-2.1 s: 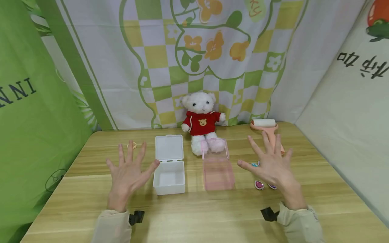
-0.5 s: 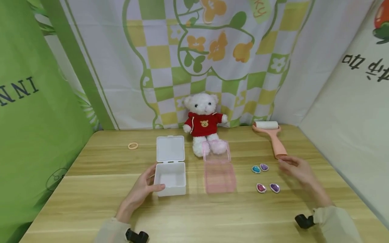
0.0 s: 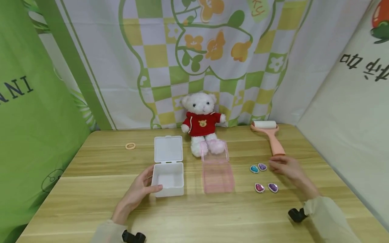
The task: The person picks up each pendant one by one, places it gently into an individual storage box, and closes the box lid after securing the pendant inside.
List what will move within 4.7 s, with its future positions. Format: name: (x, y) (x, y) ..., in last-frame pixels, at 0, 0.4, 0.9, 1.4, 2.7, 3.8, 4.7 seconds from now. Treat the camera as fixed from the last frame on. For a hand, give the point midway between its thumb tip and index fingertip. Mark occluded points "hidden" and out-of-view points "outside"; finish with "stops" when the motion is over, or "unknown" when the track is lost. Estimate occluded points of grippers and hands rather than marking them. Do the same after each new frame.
light purple gem pendant: (263, 167) (263, 167) (263, 167) (264, 166) (240, 155) (184, 162) (161, 178)
right hand: (271, 160) (266, 163) (264, 166) (266, 164) (243, 152) (187, 160) (164, 174)

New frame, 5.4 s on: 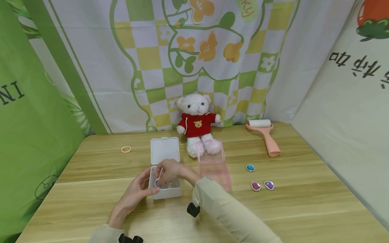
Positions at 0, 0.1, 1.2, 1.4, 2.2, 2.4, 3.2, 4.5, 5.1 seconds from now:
right hand: (162, 181) (162, 181) (159, 176) (162, 167) (221, 146) (232, 149) (256, 159) (251, 167) (252, 165)

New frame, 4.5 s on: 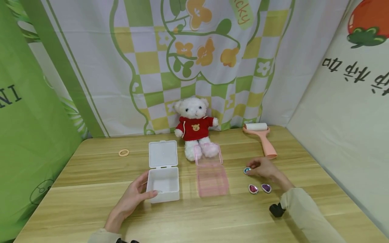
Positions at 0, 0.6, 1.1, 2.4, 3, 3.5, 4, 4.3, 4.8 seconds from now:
blue gem pendant: (247, 170) (248, 171) (248, 168) (220, 158) (195, 163) (179, 168) (166, 172) (163, 176) (166, 180)
right hand: (248, 170) (250, 168) (249, 165) (222, 154) (198, 159) (180, 165) (168, 169) (165, 173) (166, 179)

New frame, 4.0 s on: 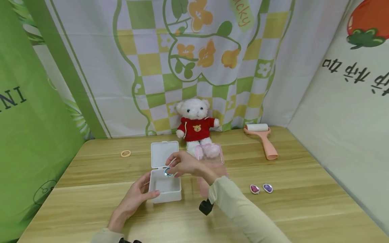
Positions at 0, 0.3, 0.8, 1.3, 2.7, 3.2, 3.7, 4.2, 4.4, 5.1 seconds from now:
blue gem pendant: (168, 172) (165, 176) (168, 180) (168, 181) (170, 183) stops
left hand: (161, 180) (160, 180) (161, 180) (161, 180) (160, 178) (179, 161) (208, 175) stops
right hand: (170, 169) (166, 173) (168, 179) (168, 180) (166, 177) (191, 155) (234, 161) (267, 174) (272, 178) (269, 186)

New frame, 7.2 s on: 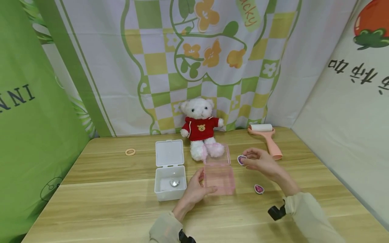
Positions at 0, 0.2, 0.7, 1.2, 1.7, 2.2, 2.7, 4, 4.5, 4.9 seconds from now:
dark purple gem pendant: (243, 160) (234, 158) (219, 163) (211, 170) (211, 175) (211, 178) (209, 184) stops
right hand: (244, 158) (236, 156) (220, 161) (212, 168) (213, 173) (213, 174) (212, 173) (261, 182) stops

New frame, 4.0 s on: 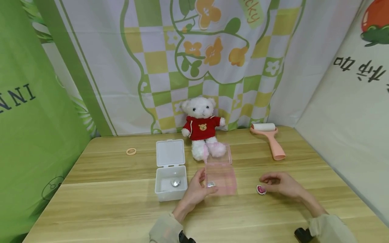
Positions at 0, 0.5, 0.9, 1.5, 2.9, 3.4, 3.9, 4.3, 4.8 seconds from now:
magenta gem pendant: (261, 190) (261, 189) (262, 187) (258, 182) (229, 163) (221, 172) (222, 178) (222, 183) (224, 181)
right hand: (263, 182) (261, 187) (261, 185) (259, 179) (231, 162) (222, 170) (224, 175) (224, 175) (221, 172)

